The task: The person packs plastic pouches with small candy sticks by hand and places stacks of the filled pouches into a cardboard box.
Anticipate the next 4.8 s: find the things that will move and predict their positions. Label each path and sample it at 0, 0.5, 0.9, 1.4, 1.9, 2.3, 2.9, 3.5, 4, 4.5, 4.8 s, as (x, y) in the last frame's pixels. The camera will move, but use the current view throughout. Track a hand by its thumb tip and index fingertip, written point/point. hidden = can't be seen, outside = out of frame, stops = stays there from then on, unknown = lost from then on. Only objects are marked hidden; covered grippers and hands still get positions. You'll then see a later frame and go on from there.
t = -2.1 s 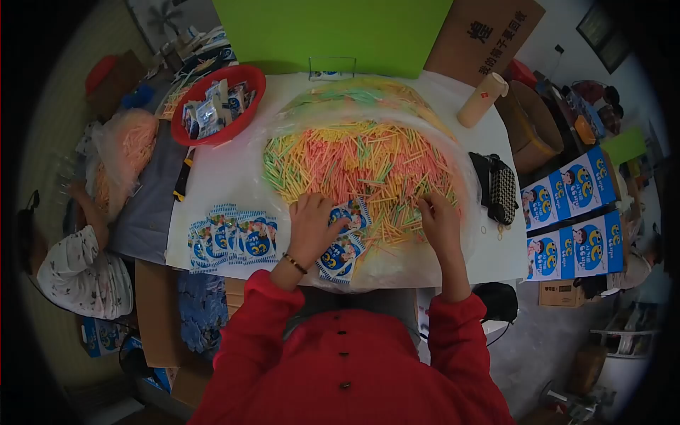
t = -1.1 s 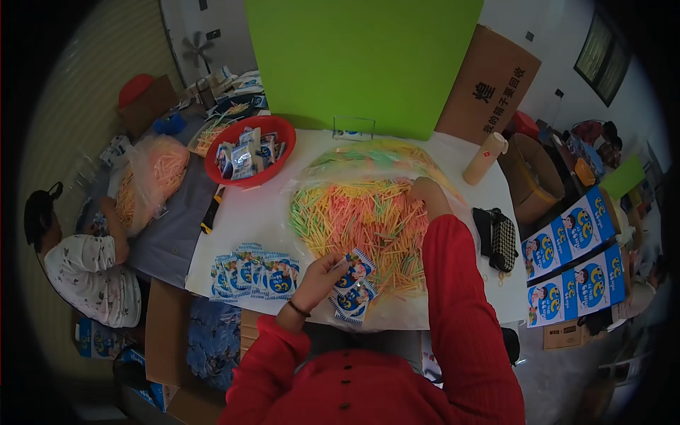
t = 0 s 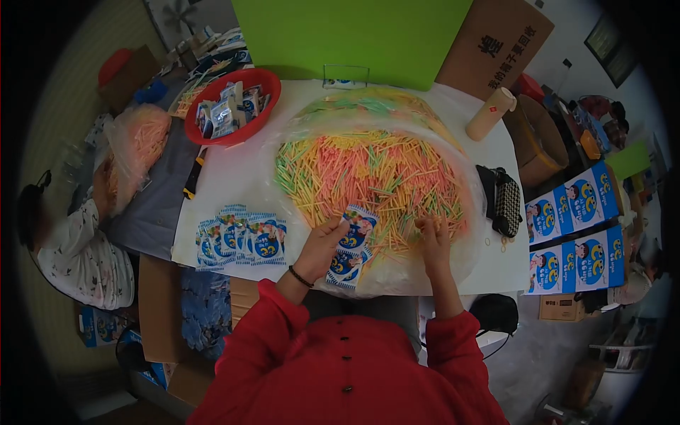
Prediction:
blue and white candy pouch: (356, 228) (360, 241) (358, 243) (360, 242) (361, 241) (367, 207) (275, 240) (260, 246) stops
blue and white candy pouch: hidden hidden hidden hidden hidden hidden (345, 259) (347, 258) (346, 253) (328, 220) (343, 218)
bunch of candy sticks: (429, 223) (408, 218) (393, 224) (379, 227) (374, 218) hidden hidden hidden hidden hidden hidden
bunch of candy sticks: hidden hidden hidden hidden hidden hidden hidden hidden (430, 161) (429, 210) (429, 211)
left hand: (343, 222)/(352, 221) (355, 238)/(361, 238) (351, 249)/(355, 242) (351, 248)/(356, 239) (361, 242)/(369, 228) (352, 211)/(361, 197) (286, 228)/(280, 201) (350, 253)/(333, 245) (343, 242)/(329, 238) (326, 217)/(331, 216) (337, 215)/(343, 212)
right hand: (422, 222)/(420, 224) (411, 215)/(399, 216) (400, 215)/(387, 217) (375, 228)/(367, 231) (377, 223)/(365, 221) (375, 215)/(375, 192) (406, 180)/(408, 178) (410, 158)/(398, 139) (424, 159)/(426, 157) (423, 211)/(420, 205) (420, 209)/(416, 205)

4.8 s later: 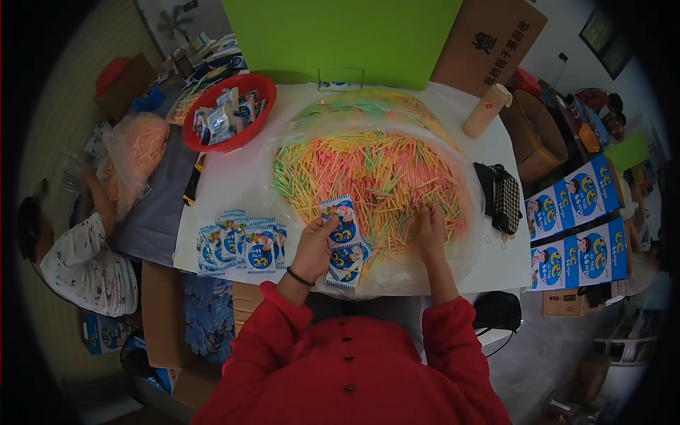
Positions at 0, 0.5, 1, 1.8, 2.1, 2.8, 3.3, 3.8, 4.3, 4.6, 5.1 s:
blue and white candy pouch: (340, 220) (360, 230) (365, 240) (370, 231) (381, 214) (330, 237) (331, 250) (312, 249) (275, 239) stops
blue and white candy pouch: hidden hidden hidden hidden hidden hidden hidden hidden (346, 253) (349, 251) (333, 233)
bunch of candy sticks: (427, 210) (436, 214) (423, 215) (385, 217) hidden hidden hidden hidden hidden hidden hidden
left hand: (335, 217)/(341, 214) (350, 220)/(360, 219) (365, 238)/(369, 235) (372, 234)/(379, 226) (371, 216)/(379, 206) (337, 245)/(333, 227) (343, 255)/(341, 236) (329, 254)/(323, 242) (316, 243)/(300, 224) (344, 247)/(334, 241) (325, 230)/(316, 230)
right hand: (418, 209)/(413, 205) (448, 194)/(442, 202) (428, 205)/(427, 199) (382, 220)/(375, 215) (410, 196)/(402, 177) (375, 236)/(376, 231) (360, 251)/(345, 241) (353, 252)/(332, 239) (447, 228)/(447, 221) (436, 218)/(437, 214) (397, 166)/(410, 163)

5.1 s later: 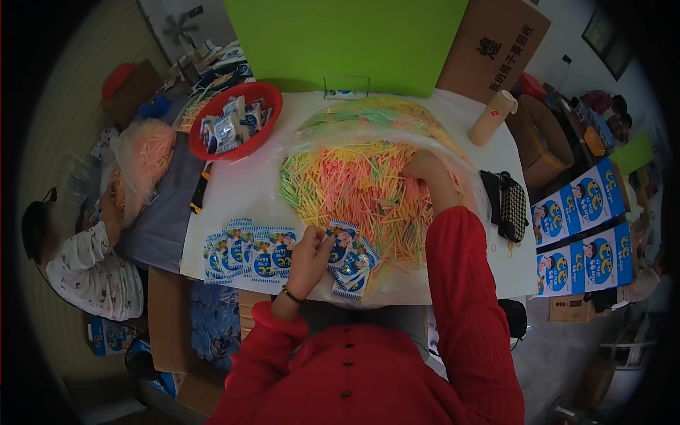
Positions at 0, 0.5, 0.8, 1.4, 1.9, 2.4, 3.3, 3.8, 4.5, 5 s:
blue and white candy pouch: (339, 243) (338, 236) (354, 238) (363, 251) (352, 244) (264, 250) (275, 253) stops
blue and white candy pouch: hidden hidden hidden hidden hidden (359, 260) (362, 241) (333, 219) (347, 229) (357, 249)
bunch of candy sticks: (410, 172) (445, 185) (431, 228) (385, 236) hidden hidden hidden hidden hidden hidden
left hand: (331, 240)/(322, 240) (332, 232)/(340, 226) (342, 230)/(352, 228) (355, 254)/(361, 245) (349, 250)/(354, 233) (276, 235)/(262, 219) (359, 239)/(353, 238) (326, 221)/(336, 218) (344, 232)/(351, 225) (356, 246)/(360, 242)
right hand: (404, 176)/(416, 173) (436, 183)/(433, 186) (429, 229)/(427, 226) (388, 229)/(385, 230) (379, 241)/(381, 212) (406, 177)/(420, 174) (429, 219)/(428, 210) (433, 218)/(439, 217) (430, 228)/(430, 224) (441, 221)/(435, 216)

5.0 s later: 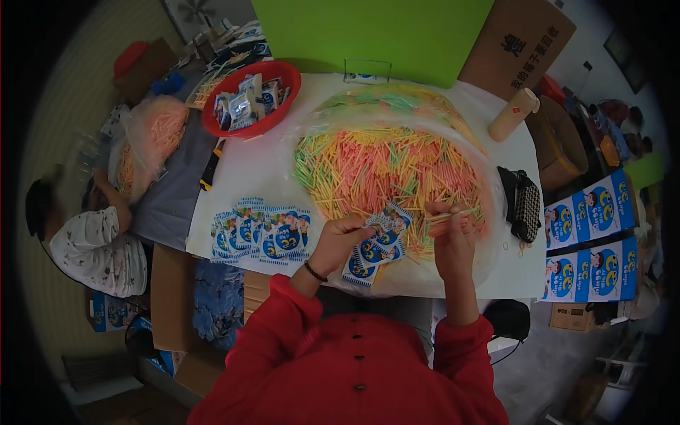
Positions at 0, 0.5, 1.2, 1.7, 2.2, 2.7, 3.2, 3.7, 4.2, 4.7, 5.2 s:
blue and white candy pouch: (371, 236) (378, 230) (386, 221) (386, 224) (386, 225) (377, 209) (283, 229) (288, 233) stops
blue and white candy pouch: (392, 224) (392, 224) (392, 224) (392, 224) (392, 224) (392, 224) (392, 224) (390, 222) (390, 219) (364, 199) (381, 228)
bunch of candy sticks: (448, 216) (396, 220) (416, 208) (417, 210) (407, 208) hidden hidden hidden hidden hidden hidden
bunch of candy sticks: hidden hidden hidden hidden hidden hidden hidden (439, 174) (445, 221) (459, 220) (453, 219)
left hand: (371, 232)/(375, 229) (374, 236)/(380, 228) (382, 228)/(388, 222) (379, 233)/(385, 227) (379, 233)/(386, 224) (375, 212)/(380, 199) (291, 221)/(278, 201) (386, 225)/(375, 214) (382, 215)/(377, 211) (365, 200)/(368, 190) (379, 225)/(387, 224)
right hand: (460, 214)/(454, 208) (390, 223)/(385, 218) (417, 209)/(410, 207) (422, 206)/(415, 201) (410, 211)/(403, 210) (424, 200)/(420, 175) (437, 193)/(447, 194) (436, 177)/(440, 181) (438, 221)/(435, 215) (465, 206)/(459, 202) (453, 215)/(445, 211)

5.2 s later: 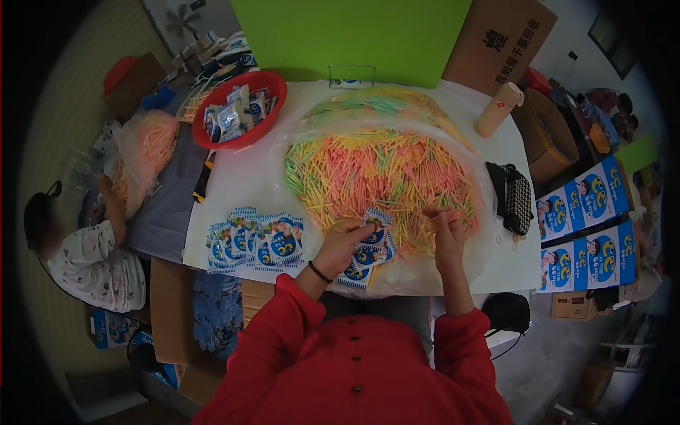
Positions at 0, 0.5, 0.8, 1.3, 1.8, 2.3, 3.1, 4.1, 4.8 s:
blue and white candy pouch: (372, 229) (381, 233) (379, 231) (382, 224) (384, 205) (285, 231) (293, 233) stops
blue and white candy pouch: (372, 253) (372, 253) (372, 253) (372, 253) (372, 253) (372, 253) (364, 235) (352, 213) (376, 232)
bunch of candy sticks: (443, 216) (415, 214) (413, 219) (403, 213) hidden hidden hidden hidden hidden
bunch of candy sticks: hidden hidden hidden hidden hidden hidden (438, 229) (445, 225) (452, 220)
left hand: (370, 226)/(377, 225) (380, 237)/(387, 234) (379, 237)/(385, 234) (382, 235)/(389, 229) (392, 211)/(394, 192) (289, 228)/(279, 200) (354, 229)/(352, 224) (352, 213)/(352, 198) (371, 222)/(378, 227)
right hand: (442, 213)/(435, 209) (411, 210)/(403, 210) (412, 216)/(407, 220) (395, 216)/(388, 212) (425, 202)/(432, 175) (428, 209)/(438, 210) (431, 228)/(433, 225) (446, 208)/(444, 203) (452, 210)/(454, 200)

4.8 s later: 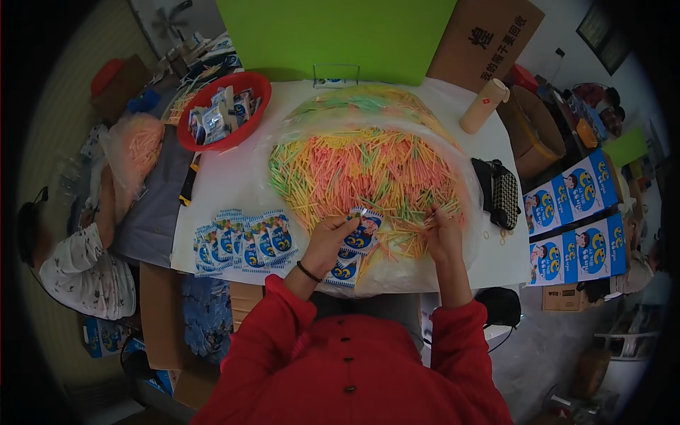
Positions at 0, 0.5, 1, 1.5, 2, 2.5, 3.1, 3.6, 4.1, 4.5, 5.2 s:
blue and white candy pouch: (361, 231) (363, 236) (365, 233) (364, 223) (252, 235) (254, 241) stops
blue and white candy pouch: hidden hidden hidden hidden (351, 242) (354, 239) (350, 234) (349, 226) (331, 209) (340, 213) (359, 229)
blue and white candy pouch: hidden hidden hidden hidden hidden hidden hidden (363, 224) (362, 241) stops
bunch of candy sticks: (438, 217) (436, 216) (397, 216) hidden hidden hidden hidden hidden hidden hidden hidden
bunch of candy sticks: hidden hidden hidden hidden hidden hidden (413, 234) (438, 226) (445, 221) (425, 220) (429, 213)
left hand: (357, 220)/(364, 225) (356, 224)/(365, 225) (367, 243)/(373, 235) (363, 233)/(370, 216) (255, 227)/(239, 209) (349, 237)/(338, 229) (346, 232)/(334, 229) (343, 221)/(338, 222) (330, 210)/(334, 204) (338, 213)/(344, 207) (351, 226)/(356, 225)
right hand: (438, 207)/(439, 197) (433, 211)/(430, 203) (392, 219)/(386, 217) (412, 215)/(419, 181) (418, 240)/(435, 231) (418, 241)/(422, 234) (413, 242)/(422, 235) (427, 227)/(426, 218) (439, 212)/(433, 209) (424, 220)/(422, 215) (424, 211)/(420, 210)

